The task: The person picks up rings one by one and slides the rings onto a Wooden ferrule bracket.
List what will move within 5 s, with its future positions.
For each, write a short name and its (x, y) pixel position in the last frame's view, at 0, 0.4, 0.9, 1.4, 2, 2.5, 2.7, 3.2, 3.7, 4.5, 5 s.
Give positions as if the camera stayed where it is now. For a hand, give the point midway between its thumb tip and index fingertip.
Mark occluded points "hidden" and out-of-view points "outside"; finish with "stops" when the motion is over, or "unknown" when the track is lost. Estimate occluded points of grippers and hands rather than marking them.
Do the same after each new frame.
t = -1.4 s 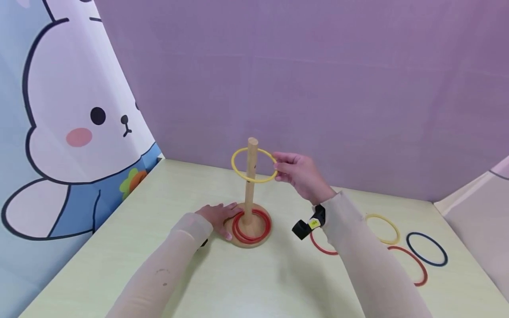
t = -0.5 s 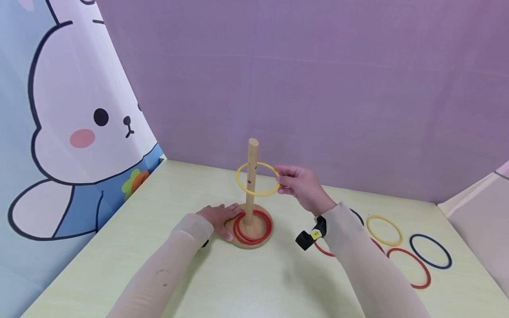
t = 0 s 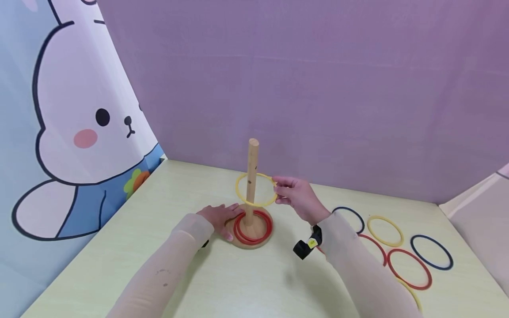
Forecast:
yellow plastic ring: (257, 190) (257, 202) (256, 213) (254, 220) (256, 223) stops
red plastic ring: (331, 234) (331, 234) (331, 234) (331, 234) (331, 234) (331, 234) (331, 234) (331, 234) (331, 234) (330, 240) (312, 239)
right hand: (271, 184) (271, 196) (269, 207) (267, 213) (268, 215) (274, 214) (275, 215) (287, 214) (312, 218) (316, 229) (315, 230)

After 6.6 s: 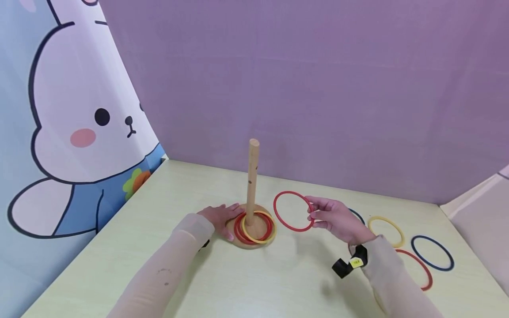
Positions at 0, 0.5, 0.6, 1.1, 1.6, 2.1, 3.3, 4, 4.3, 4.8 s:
red plastic ring: (294, 211) (298, 186) (298, 180) (282, 163) (259, 151) (251, 144) (251, 164) (256, 175) (255, 184) (257, 194)
right hand: (305, 207) (311, 184) (311, 179) (301, 160) (279, 148) (271, 146) (270, 163) (275, 173) (273, 181) (274, 194)

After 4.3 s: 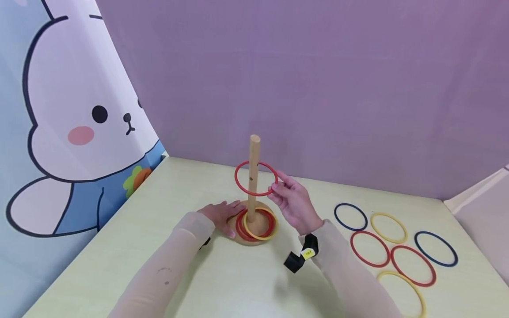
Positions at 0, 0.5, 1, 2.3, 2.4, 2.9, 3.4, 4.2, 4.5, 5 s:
red plastic ring: (256, 178) (259, 189) (258, 208) (254, 226) (254, 226) (259, 219) stops
right hand: (275, 175) (276, 188) (272, 210) (267, 226) (267, 226) (274, 224) (306, 229) (377, 259) (383, 269) (383, 275)

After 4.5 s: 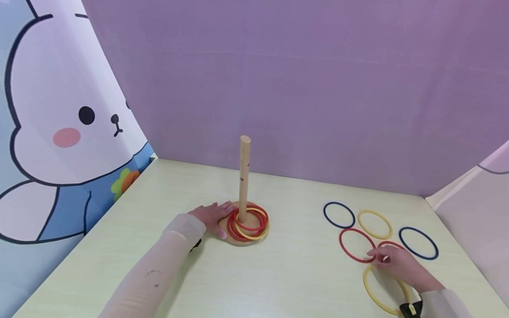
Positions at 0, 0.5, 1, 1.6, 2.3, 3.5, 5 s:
yellow plastic ring: (387, 289) (387, 289) (385, 290) (352, 285) (318, 273) (278, 216) (248, 152)
right hand: (370, 262) (370, 267) (370, 269) (360, 275) (329, 259) (293, 208) (278, 152)

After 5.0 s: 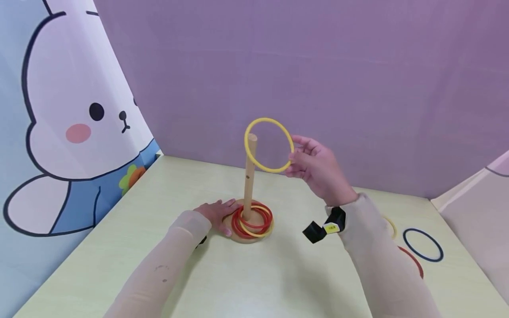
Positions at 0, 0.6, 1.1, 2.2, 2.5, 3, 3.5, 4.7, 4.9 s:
yellow plastic ring: (269, 145) (256, 144) (252, 150) (251, 165) (252, 170) (253, 177) (255, 187) (254, 210) (255, 213)
right hand: (287, 147) (276, 146) (271, 151) (268, 163) (269, 167) (269, 174) (270, 184) (268, 209) (268, 211)

